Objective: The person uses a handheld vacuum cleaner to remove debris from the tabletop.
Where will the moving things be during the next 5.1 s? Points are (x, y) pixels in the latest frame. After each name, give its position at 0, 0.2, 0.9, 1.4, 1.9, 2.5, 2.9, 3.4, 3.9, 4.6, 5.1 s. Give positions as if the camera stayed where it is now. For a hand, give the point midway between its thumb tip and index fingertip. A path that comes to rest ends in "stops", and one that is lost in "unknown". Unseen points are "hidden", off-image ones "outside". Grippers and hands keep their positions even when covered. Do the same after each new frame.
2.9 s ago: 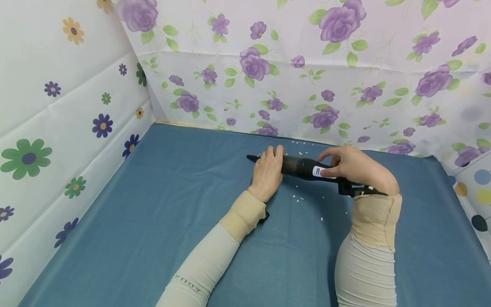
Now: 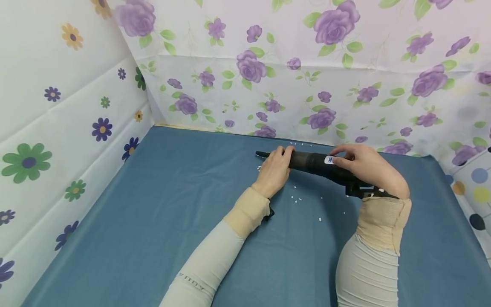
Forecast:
black handheld vacuum cleaner: (317, 164) (316, 164) (313, 161) (312, 162) (316, 162) (324, 166) stops

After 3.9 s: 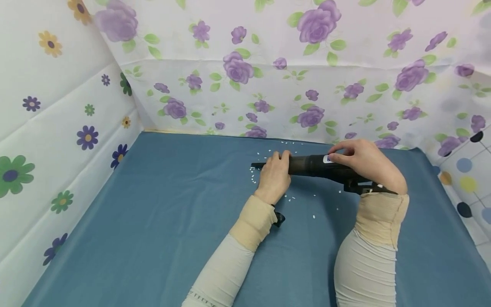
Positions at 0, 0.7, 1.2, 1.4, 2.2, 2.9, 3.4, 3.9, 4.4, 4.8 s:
black handheld vacuum cleaner: (315, 165) (316, 166) (315, 167) (315, 167) (317, 169) (318, 171) (320, 173) (321, 174) (321, 174) (325, 175)
left hand: (286, 164) (285, 164) (283, 165) (283, 165) (285, 166) (286, 170) (287, 173) (288, 175) (288, 174) (292, 175)

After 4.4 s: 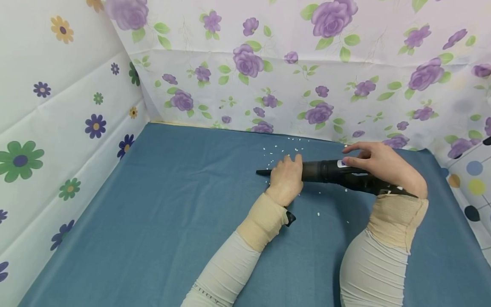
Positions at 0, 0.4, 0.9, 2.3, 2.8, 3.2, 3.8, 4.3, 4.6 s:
black handheld vacuum cleaner: (329, 171) (333, 173) (338, 176) (344, 179) (343, 175) (336, 173) (335, 170) stops
left hand: (295, 170) (299, 172) (302, 175) (307, 179) (306, 175) (302, 170) (301, 168) stops
right hand: (337, 156) (341, 157) (346, 159) (352, 161) (352, 159) (345, 158) stops

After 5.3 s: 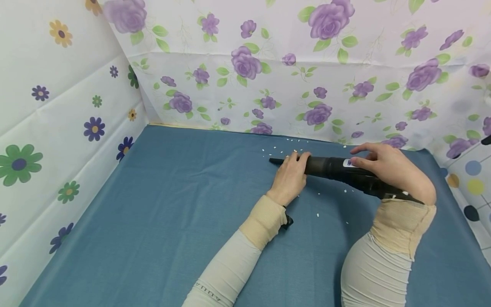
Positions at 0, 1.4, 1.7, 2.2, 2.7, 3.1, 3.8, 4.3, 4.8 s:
black handheld vacuum cleaner: (335, 169) (325, 164) (323, 163) (324, 164) (317, 162) (319, 163) (337, 163) (328, 161) (333, 162)
left hand: (304, 164) (295, 157) (296, 157) (296, 157) (291, 155) (292, 156) (308, 157) (302, 154) (305, 154)
right hand: (343, 157) (332, 155) (330, 155) (331, 155) (325, 156) (326, 156) (344, 155) (336, 154) (341, 155)

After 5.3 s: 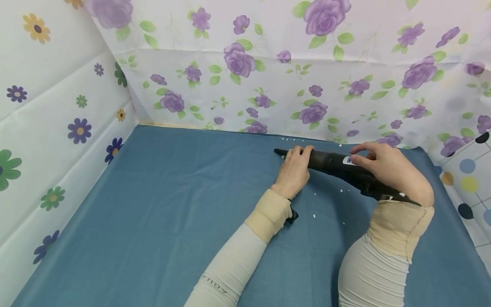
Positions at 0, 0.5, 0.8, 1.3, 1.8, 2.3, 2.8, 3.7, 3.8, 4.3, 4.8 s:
black handheld vacuum cleaner: (335, 165) (343, 167) (344, 168) (347, 170) (347, 170) (350, 170) (346, 165) (345, 164) (345, 165) (350, 165) (351, 165)
left hand: (306, 157) (312, 159) (313, 161) (315, 163) (317, 163) (320, 161) (320, 157) (318, 156) (319, 156) (324, 156) (326, 157)
right hand: (343, 156) (351, 156) (353, 156) (356, 157) (357, 158) (360, 158) (356, 157) (355, 156) (354, 156) (360, 155) (361, 156)

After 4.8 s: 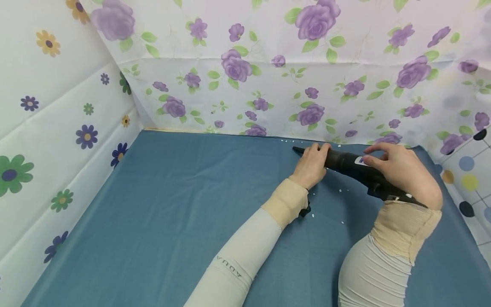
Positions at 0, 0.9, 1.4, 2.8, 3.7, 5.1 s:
black handheld vacuum cleaner: (348, 165) (342, 161) (339, 159) (331, 157) (347, 160) (349, 160)
left hand: (323, 157) (319, 152) (318, 151) (308, 149) (324, 152) (326, 152)
right hand: (356, 155) (347, 155) (344, 154) (337, 152) (354, 153) (355, 154)

